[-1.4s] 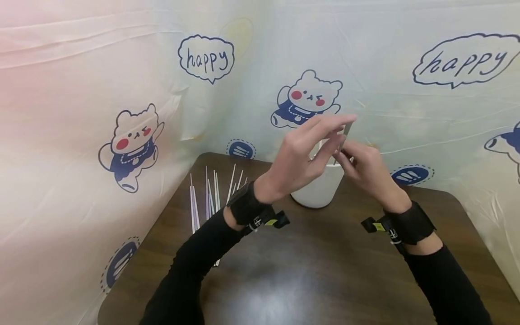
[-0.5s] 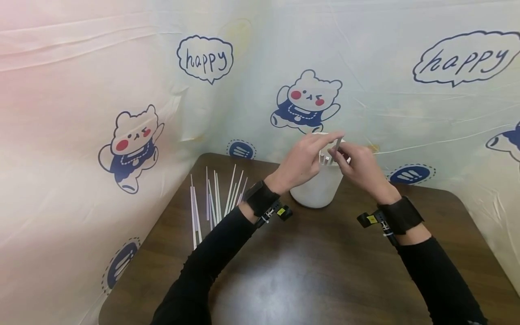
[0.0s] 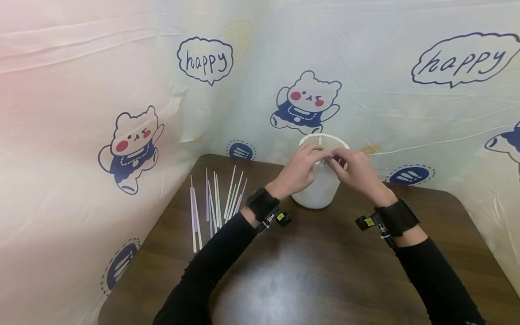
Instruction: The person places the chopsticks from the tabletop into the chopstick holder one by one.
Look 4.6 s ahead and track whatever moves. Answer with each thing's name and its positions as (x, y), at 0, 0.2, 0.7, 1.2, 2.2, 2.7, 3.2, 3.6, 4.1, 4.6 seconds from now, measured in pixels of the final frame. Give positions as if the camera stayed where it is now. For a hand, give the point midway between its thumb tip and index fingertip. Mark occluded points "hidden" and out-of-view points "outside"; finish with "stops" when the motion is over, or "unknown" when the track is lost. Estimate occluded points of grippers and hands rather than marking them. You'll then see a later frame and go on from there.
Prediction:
lavender chopstick: (239, 202) (239, 202) hidden hidden (239, 204) (237, 201) (239, 193) (246, 183) (269, 187) (283, 174)
left hand: (322, 158) (321, 159) (312, 150) (247, 178) (228, 233) (230, 229) (228, 197) (236, 169) (255, 178) (288, 223)
right hand: (327, 160) (325, 161) (332, 151) (288, 207) (277, 246) (280, 242) (290, 231) (295, 217) (286, 206) (282, 231)

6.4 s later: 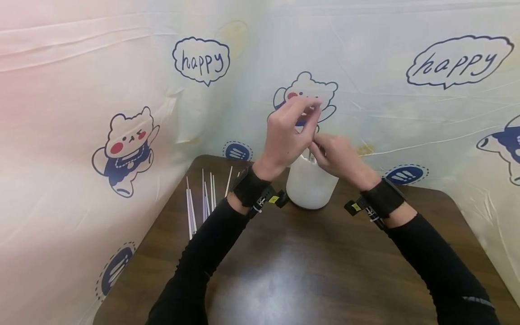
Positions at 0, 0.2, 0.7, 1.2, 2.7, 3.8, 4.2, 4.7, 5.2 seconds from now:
pale pink chopstick: (231, 221) (231, 221) (231, 221) (231, 221) (231, 221) (232, 193) (262, 223) (282, 188) (298, 161)
left hand: (321, 106) (316, 118) (315, 149) (311, 157) (214, 262) (216, 198) (252, 231) (276, 257) (291, 192)
right hand: (309, 146) (308, 150) (310, 155) (308, 159) (273, 268) (288, 217) (268, 227) (275, 248) (282, 204)

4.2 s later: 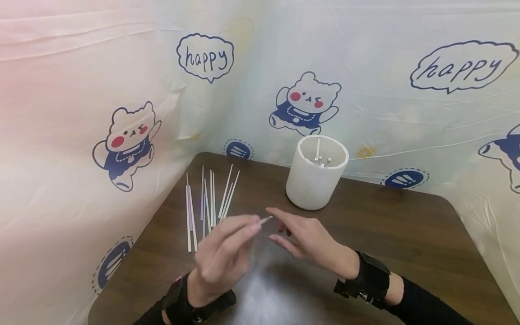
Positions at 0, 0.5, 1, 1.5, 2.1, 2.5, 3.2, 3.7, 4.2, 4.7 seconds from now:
pale pink chopstick: (263, 220) (284, 187) (300, 160) (314, 137) (316, 140) (317, 148) hidden hidden hidden hidden
pale green chopstick: (231, 199) (231, 199) (231, 199) (231, 199) (231, 199) (231, 199) (231, 199) (231, 199) (231, 199) (241, 195)
left hand: (252, 228) (276, 256) (293, 190) (324, 107) (327, 111) (323, 132) (315, 162) (298, 164) (233, 209) (224, 228)
right hand: (268, 226) (274, 247) (283, 203) (310, 142) (312, 145) (310, 150) (311, 163) (310, 156) (282, 209) (267, 286)

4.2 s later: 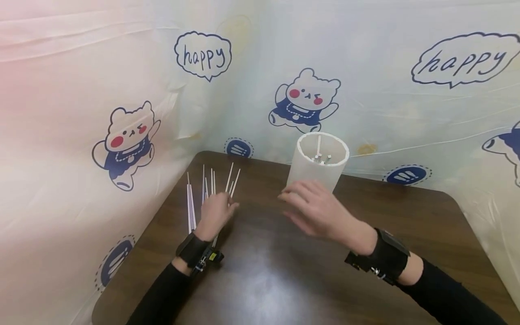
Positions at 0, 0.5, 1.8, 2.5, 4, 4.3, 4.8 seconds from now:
pale green chopstick: (234, 188) (233, 196) hidden (243, 189) (316, 133) (318, 132) (318, 137)
left hand: (233, 207) (224, 226) (209, 152) (241, 160) (338, 91) (333, 89) (331, 105)
right hand: (280, 208) (266, 284) (279, 250) (280, 222) (311, 140) (313, 144) (312, 145)

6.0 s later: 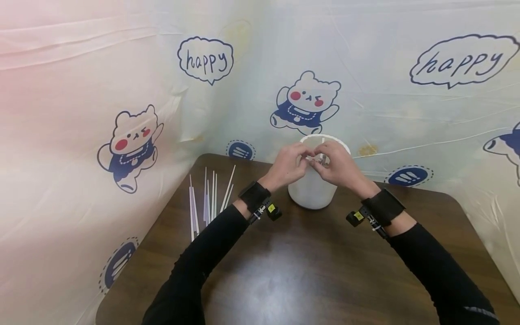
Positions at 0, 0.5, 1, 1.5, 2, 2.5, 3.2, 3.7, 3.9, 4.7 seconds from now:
pale green chopstick: (215, 242) (215, 242) (215, 242) (225, 215) (223, 197) (248, 193) hidden hidden hidden (317, 129)
left hand: (310, 157) (251, 164) (217, 238) (213, 239) (205, 215) (230, 187) (270, 229) (293, 184) (305, 152) (329, 104)
right hand: (310, 158) (296, 177) (272, 246) (274, 261) (281, 246) (285, 217) (274, 245) (284, 211) (291, 184) (313, 143)

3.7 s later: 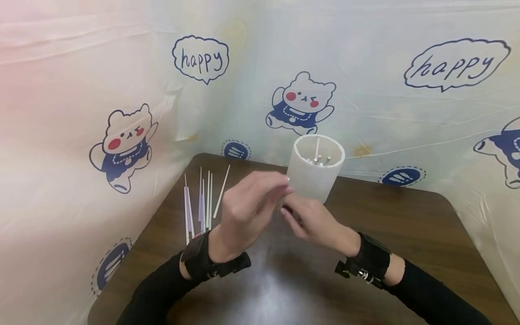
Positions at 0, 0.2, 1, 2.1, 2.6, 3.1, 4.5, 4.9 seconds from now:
pale green chopstick: (222, 191) (222, 191) (222, 191) (222, 191) (222, 191) (222, 191) (222, 172) (241, 193)
left hand: (288, 186) (301, 155) (325, 106) (314, 151) (307, 154) (229, 175) (206, 173) (243, 173)
right hand: (279, 212) (286, 185) (308, 144) (305, 157) (306, 155) (289, 189) (285, 210) (280, 209)

